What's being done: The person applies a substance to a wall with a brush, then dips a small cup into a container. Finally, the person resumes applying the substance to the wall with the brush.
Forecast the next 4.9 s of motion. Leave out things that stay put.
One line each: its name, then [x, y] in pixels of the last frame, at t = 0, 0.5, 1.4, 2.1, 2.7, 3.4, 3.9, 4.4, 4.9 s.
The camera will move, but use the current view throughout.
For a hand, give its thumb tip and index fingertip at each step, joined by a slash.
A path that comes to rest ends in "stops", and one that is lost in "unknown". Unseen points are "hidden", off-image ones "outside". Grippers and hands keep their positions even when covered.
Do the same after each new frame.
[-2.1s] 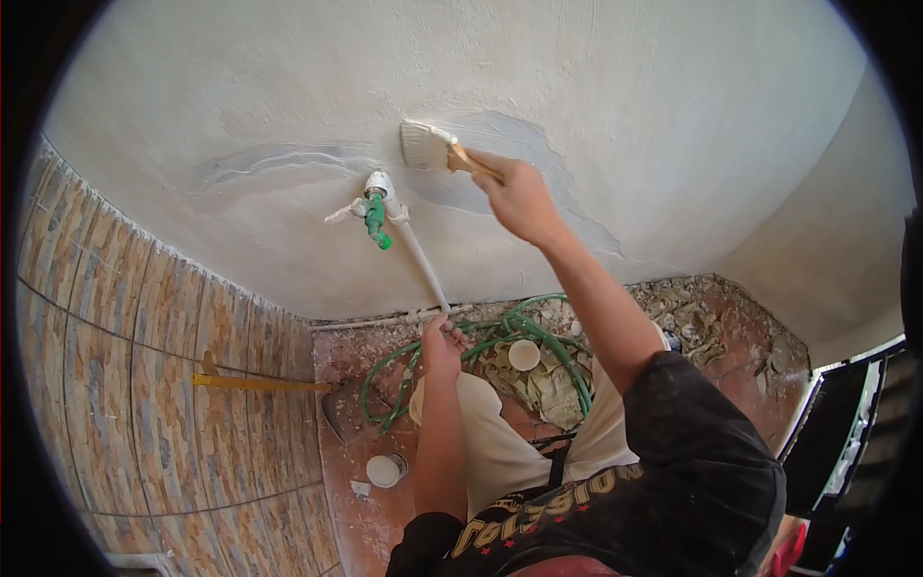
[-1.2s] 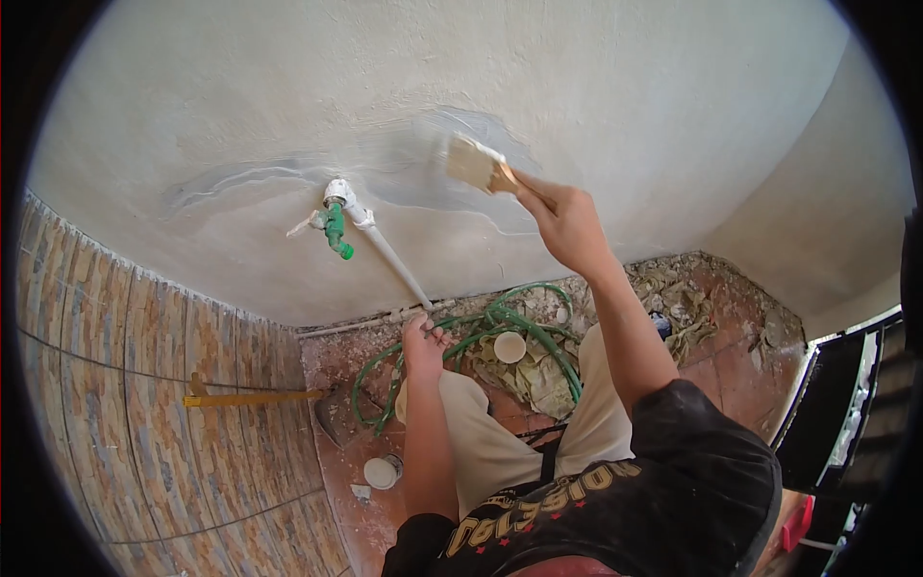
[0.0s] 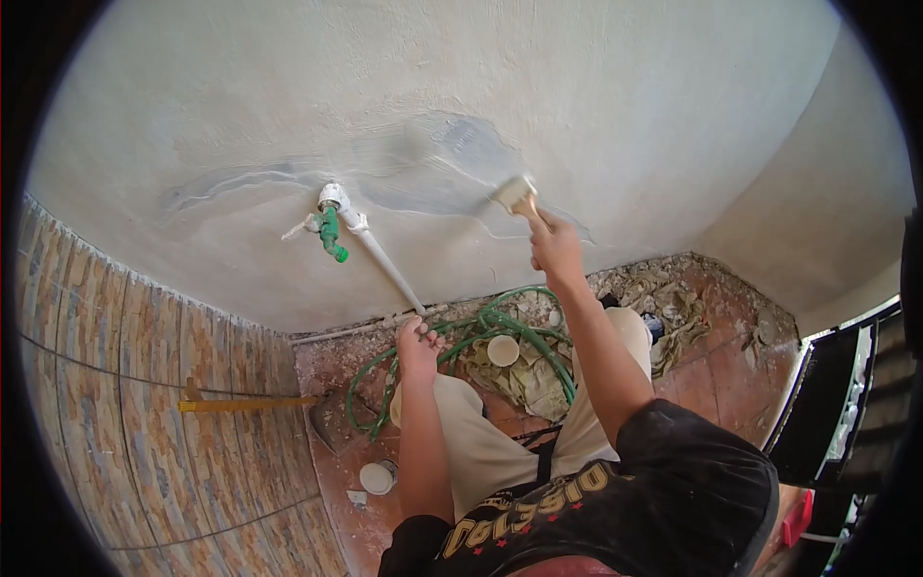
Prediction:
wooden-handled paintbrush: [524, 203] [528, 235] [426, 162] [472, 161] [470, 140] [546, 223] [479, 205] [508, 188] [526, 218]
right hand: [532, 219]/[526, 210] [540, 251]/[538, 239] [451, 185]/[447, 170] [506, 177]/[504, 173] [503, 155]/[504, 155] [563, 235]/[563, 235] [491, 234]/[490, 239] [520, 198]/[523, 209] [533, 225]/[537, 227]

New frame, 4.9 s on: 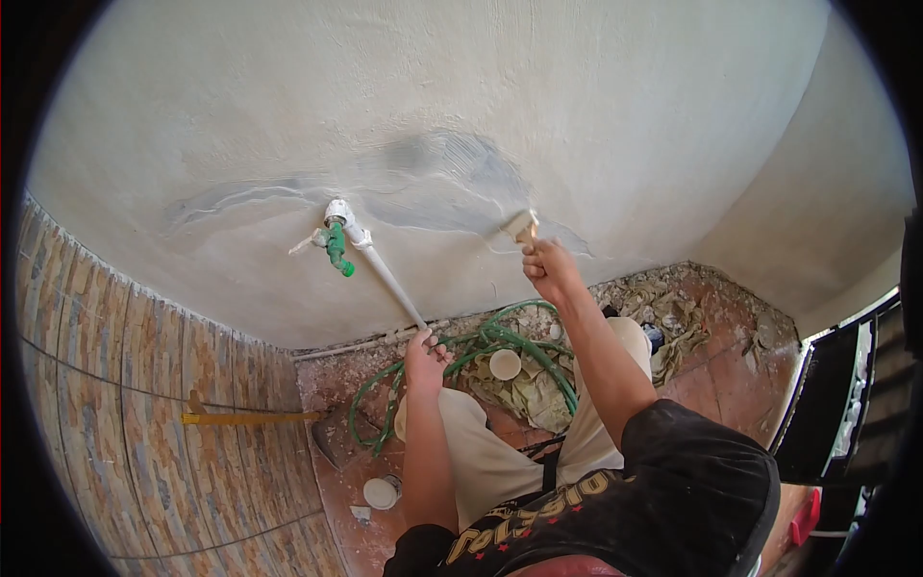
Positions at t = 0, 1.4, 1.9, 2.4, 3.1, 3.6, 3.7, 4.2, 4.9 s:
wooden-handled paintbrush: [526, 232] [503, 361] [510, 364] [506, 363] [510, 369] stops
right hand: [533, 239]/[537, 240] [503, 358]/[505, 363] [517, 364]/[518, 365] [510, 363]/[508, 361] [508, 370]/[517, 370] [509, 376]/[518, 372] [511, 376]/[520, 372] [521, 384]/[524, 383] [521, 373]/[523, 383]

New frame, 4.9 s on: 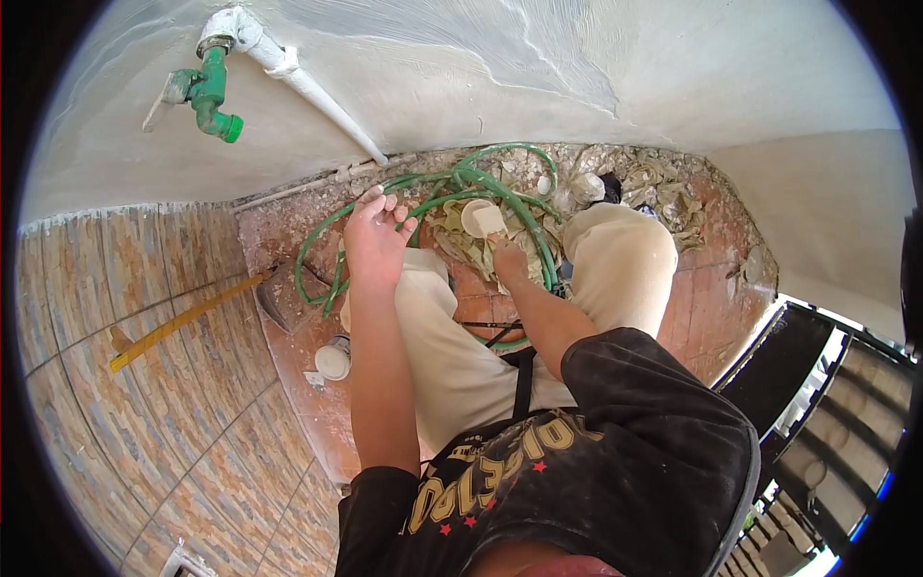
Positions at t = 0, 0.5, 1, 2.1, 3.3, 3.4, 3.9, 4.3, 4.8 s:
wooden-handled paintbrush: [495, 232] [490, 235] [487, 235] [395, 8] [372, 14] [412, 27] [559, 18] [429, 20] [617, 126]
left hand: [384, 197]/[381, 190] [384, 196]/[381, 191] [384, 198]/[380, 191] [369, 199]/[369, 202] [362, 204]/[366, 208] [363, 202]/[365, 206] [368, 200]/[370, 206] [360, 204]/[363, 206] [368, 201]/[370, 203]
right hand: [502, 239]/[501, 248] [494, 245]/[498, 253] [493, 244]/[495, 253] [423, 29]/[444, 43] [403, 27]/[424, 23] [437, 41]/[452, 38] [585, 37]/[598, 47] [455, 31]/[477, 32] [626, 134]/[637, 145]

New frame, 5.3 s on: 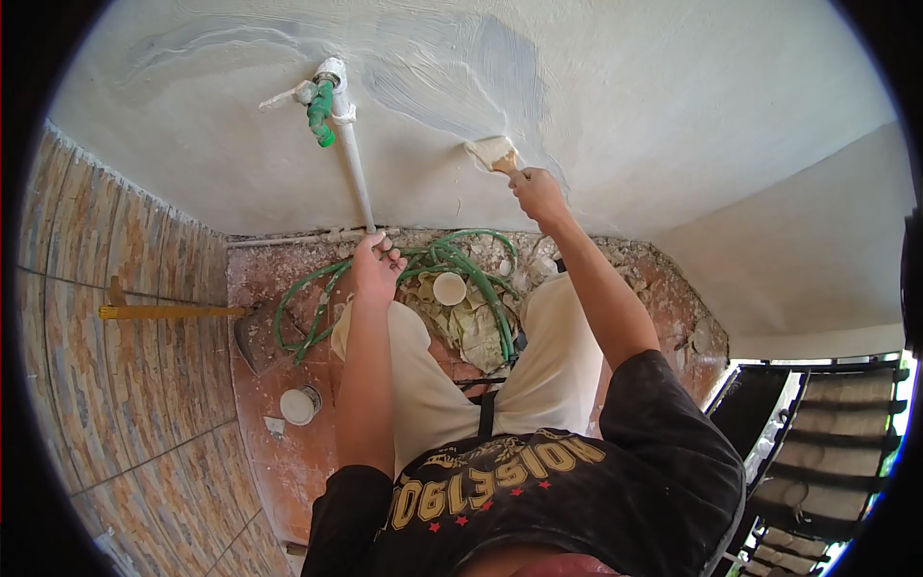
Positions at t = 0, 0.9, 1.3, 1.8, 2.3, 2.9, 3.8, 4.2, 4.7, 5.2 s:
wooden-handled paintbrush: [503, 162] [489, 137] [522, 180] [479, 141] [545, 194] [484, 150] [538, 206] [393, 95] [507, 166] [487, 174]
right hand: [513, 172]/[516, 189] [505, 160]/[510, 171] [530, 193]/[538, 203] [488, 163]/[482, 167] [537, 198]/[531, 200] [504, 171]/[495, 176] [534, 210]/[530, 218] [411, 118]/[417, 135] [511, 177]/[508, 192] [497, 195]/[497, 203]

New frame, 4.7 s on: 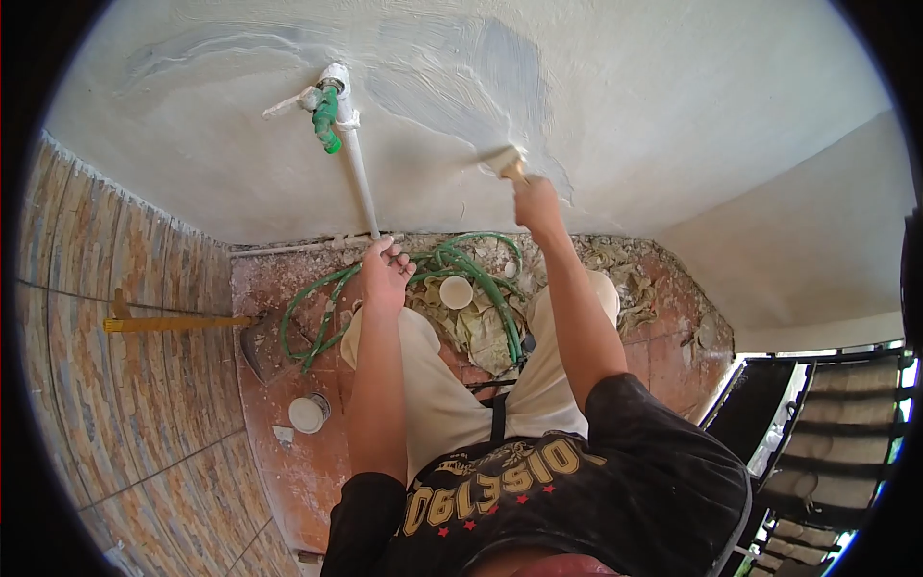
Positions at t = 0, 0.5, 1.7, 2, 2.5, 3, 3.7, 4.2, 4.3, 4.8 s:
wooden-handled paintbrush: [512, 169] [492, 177] [459, 129] [466, 124] [452, 122] [538, 197] [559, 200] [494, 133] [526, 180] [479, 98]
right hand: [516, 179]/[514, 194] [502, 197]/[503, 206] [476, 144]/[475, 160] [486, 150]/[485, 158] [473, 131]/[473, 151] [541, 204]/[544, 213] [561, 204]/[560, 217] [520, 160]/[518, 166] [542, 198]/[545, 203] [520, 129]/[511, 140]

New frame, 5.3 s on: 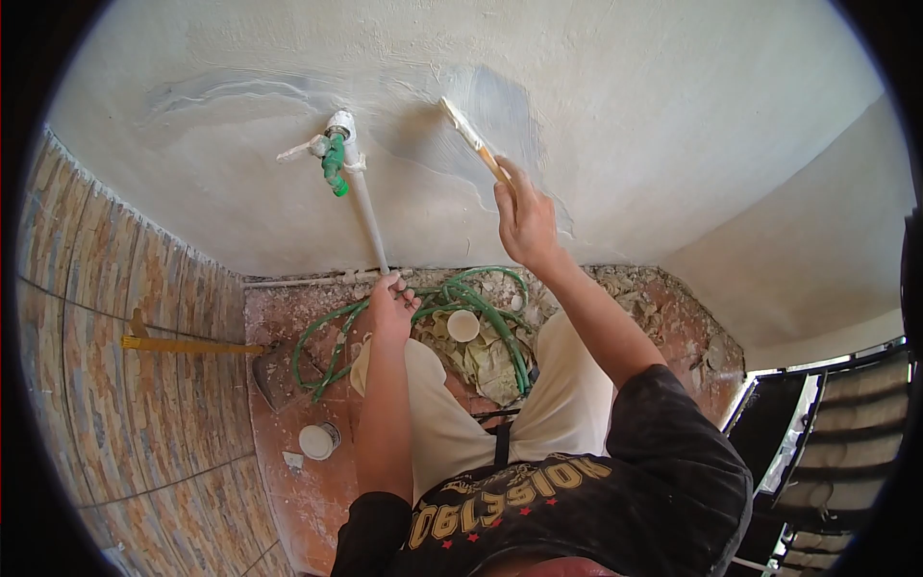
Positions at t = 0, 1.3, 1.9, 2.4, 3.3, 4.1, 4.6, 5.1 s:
wooden-handled paintbrush: [475, 140] [403, 108] [451, 161] [533, 238] [495, 199] [481, 190] [530, 224] [435, 124]
right hand: [500, 186]/[500, 161] [430, 136]/[421, 161] [463, 178]/[461, 197] [529, 242]/[529, 257] [499, 207]/[511, 223] [493, 197]/[500, 215] [531, 229]/[542, 238] [463, 146]/[470, 162]

